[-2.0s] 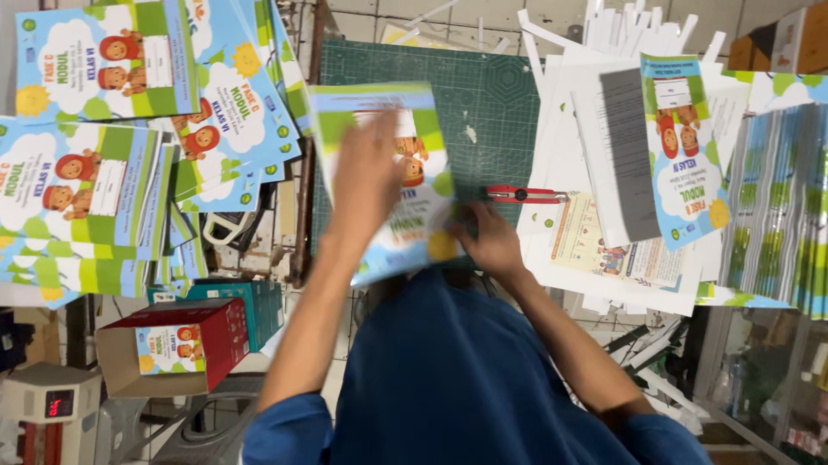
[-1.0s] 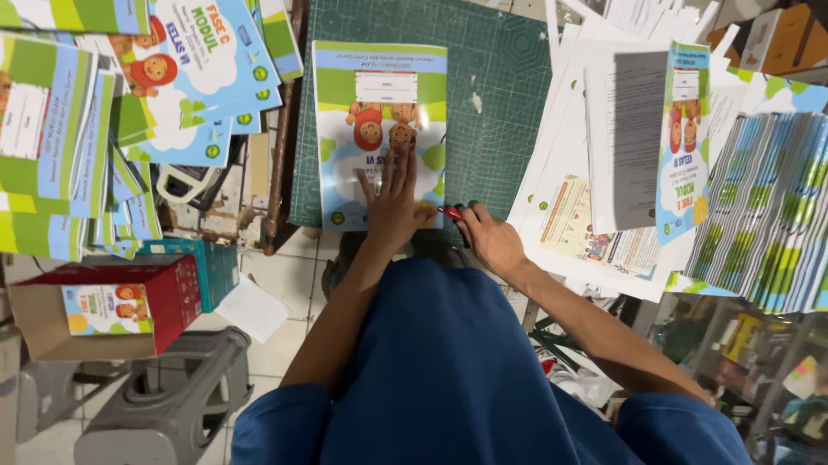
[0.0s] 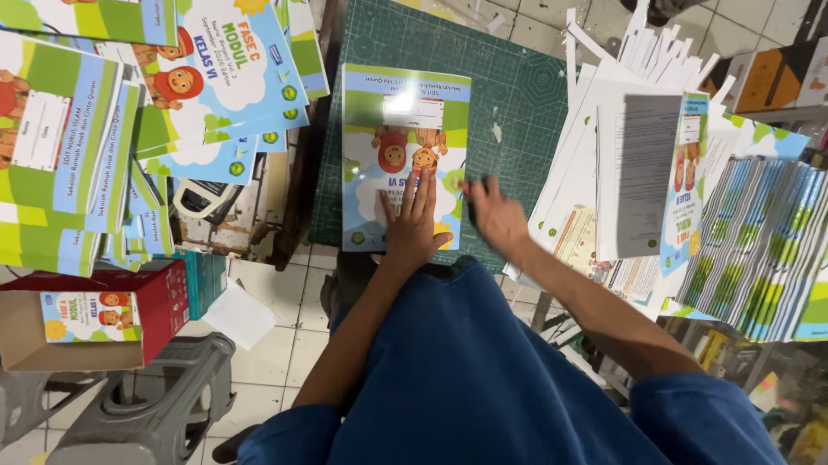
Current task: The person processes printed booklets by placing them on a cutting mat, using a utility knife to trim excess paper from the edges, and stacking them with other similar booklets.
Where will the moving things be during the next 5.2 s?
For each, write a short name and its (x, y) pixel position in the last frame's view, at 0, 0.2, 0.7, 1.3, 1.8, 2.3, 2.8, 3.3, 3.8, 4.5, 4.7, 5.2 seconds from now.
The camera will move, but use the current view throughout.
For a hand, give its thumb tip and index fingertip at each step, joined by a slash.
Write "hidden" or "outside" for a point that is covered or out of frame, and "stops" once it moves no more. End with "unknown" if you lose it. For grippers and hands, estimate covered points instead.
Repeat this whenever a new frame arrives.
blue and green illustrated booklet: (404, 158) (403, 156) (401, 154) (404, 144) (400, 148) (395, 148) (405, 160) (390, 213) (284, 341) outside outside outside
red utility knife: (476, 192) (472, 119) (475, 72) (470, 135) (485, 38) (461, 154) (467, 254) (518, 250) stops
left hand: (454, 239)/(430, 178) (450, 240)/(429, 179) (450, 238)/(428, 176) (451, 238)/(429, 176) (445, 225)/(425, 173) (420, 195)/(415, 155) (419, 202)/(417, 160) (425, 244)/(419, 201) (376, 234)/(373, 188) (102, 231)/(27, 237) (95, 210)/(18, 213) (321, 110)/(247, 71)
right hand: (478, 202)/(476, 186) (474, 133)/(479, 125) (472, 85)/(482, 76) (471, 146)/(471, 134) (483, 42)/(489, 27) (455, 159)/(446, 148) (460, 257)/(459, 247) (444, 210)/(469, 187) (427, 200)/(415, 180) (387, 232)/(395, 193) (414, 235)/(424, 204) (428, 252)/(434, 232)

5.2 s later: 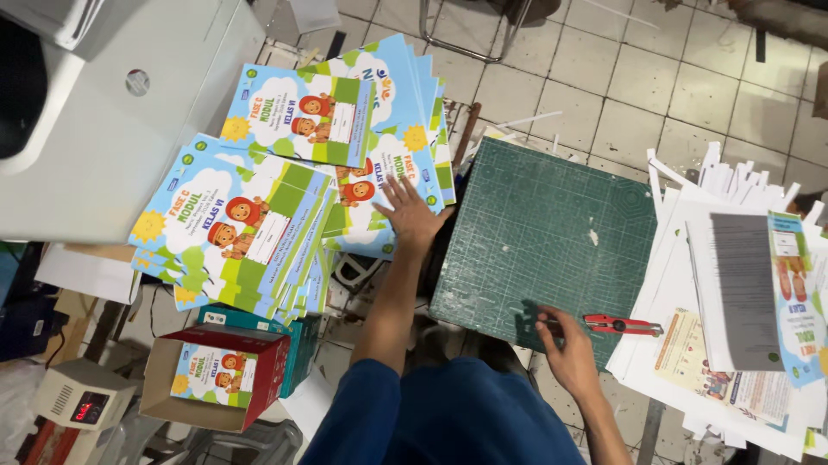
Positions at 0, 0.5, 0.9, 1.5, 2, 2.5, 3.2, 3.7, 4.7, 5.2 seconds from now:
blue and green booklet with NURIS back cover: (388, 149) (388, 146) (416, 166) (530, 301) (541, 271) (577, 267) (532, 248) (525, 249) (533, 243) (529, 242)
left hand: (449, 208)/(401, 179) (414, 202)/(405, 198) (360, 239)/(360, 230) (377, 215)/(376, 199) (447, 275)/(425, 231) (502, 269)/(476, 224) (471, 243)/(458, 215) (473, 245)/(463, 216) (496, 277)/(490, 230) (506, 288)/(481, 233)
right hand: (539, 323)/(542, 307) (545, 320)/(545, 304) (549, 308)/(544, 295) (609, 304)/(600, 285) (614, 288)/(620, 286) (656, 274)/(674, 263) (509, 280)/(507, 249) (497, 280)/(495, 249) (507, 274)/(504, 239) (528, 206)/(560, 177)

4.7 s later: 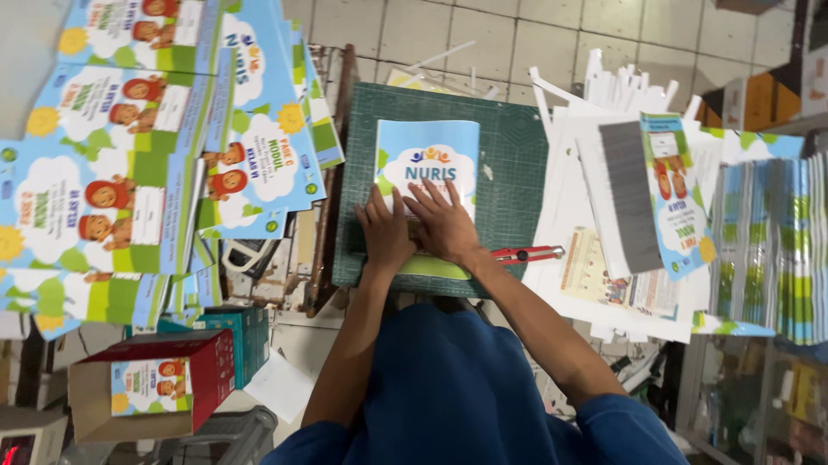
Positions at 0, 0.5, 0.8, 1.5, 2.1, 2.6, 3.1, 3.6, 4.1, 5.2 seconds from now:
red utility knife: (525, 254) (525, 254) (525, 254) (525, 254) (525, 254) (525, 254) (515, 262) (486, 273) (483, 260) (476, 198)
left hand: (411, 234)/(393, 189) (424, 243)/(386, 194) (407, 216)/(386, 189) (413, 216)/(390, 189) (419, 220)/(391, 193) (447, 262)/(438, 206) (456, 238)/(456, 205) (445, 245)/(448, 204) (447, 239)/(448, 198) (448, 233)/(446, 196)
right hand: (417, 230)/(405, 196) (424, 156)/(450, 119) (415, 151)/(453, 109) (419, 151)/(451, 109) (425, 216)/(452, 179) (459, 210)/(459, 179) (507, 270)/(511, 249) (484, 277)/(486, 268) (487, 265)/(485, 257) (480, 201)/(479, 192)

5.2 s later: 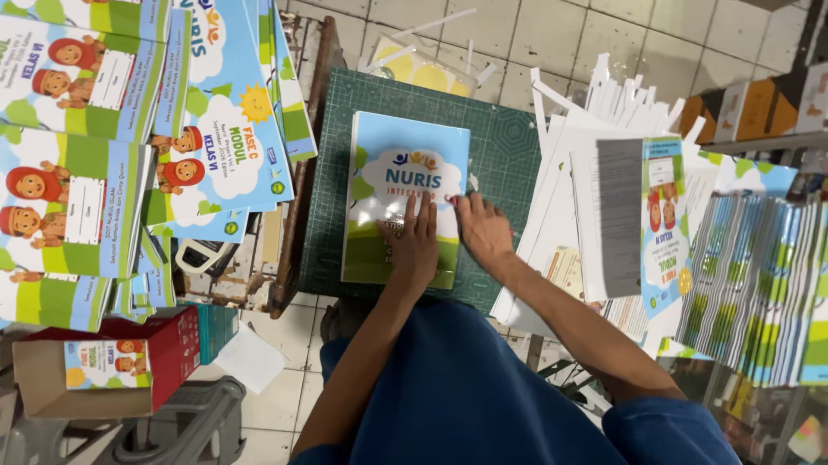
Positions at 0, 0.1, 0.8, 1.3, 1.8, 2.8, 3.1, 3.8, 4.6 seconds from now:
red utility knife: (466, 204) (472, 174) (494, 116) (476, 141) (469, 178) (454, 296) (509, 256) (581, 265) (536, 245)
blue and green booklet with NURIS back cover: (405, 199) (406, 198) (405, 195) (402, 198) (397, 195) (398, 199) (400, 203) (446, 242) (403, 214)
left hand: (431, 239)/(433, 200) (432, 242)/(433, 199) (425, 240)/(428, 197) (427, 247)/(430, 199) (426, 257)/(426, 202) (424, 262)/(425, 205) (428, 267)/(426, 210) (415, 302)/(444, 277) (444, 278)/(442, 229)
right hand: (469, 209)/(470, 200) (471, 187)/(472, 176) (493, 129)/(493, 111) (471, 149)/(473, 137) (461, 182)/(468, 179) (446, 303)/(442, 292) (502, 268)/(509, 250) (495, 284)/(520, 243) (513, 274)/(530, 244)

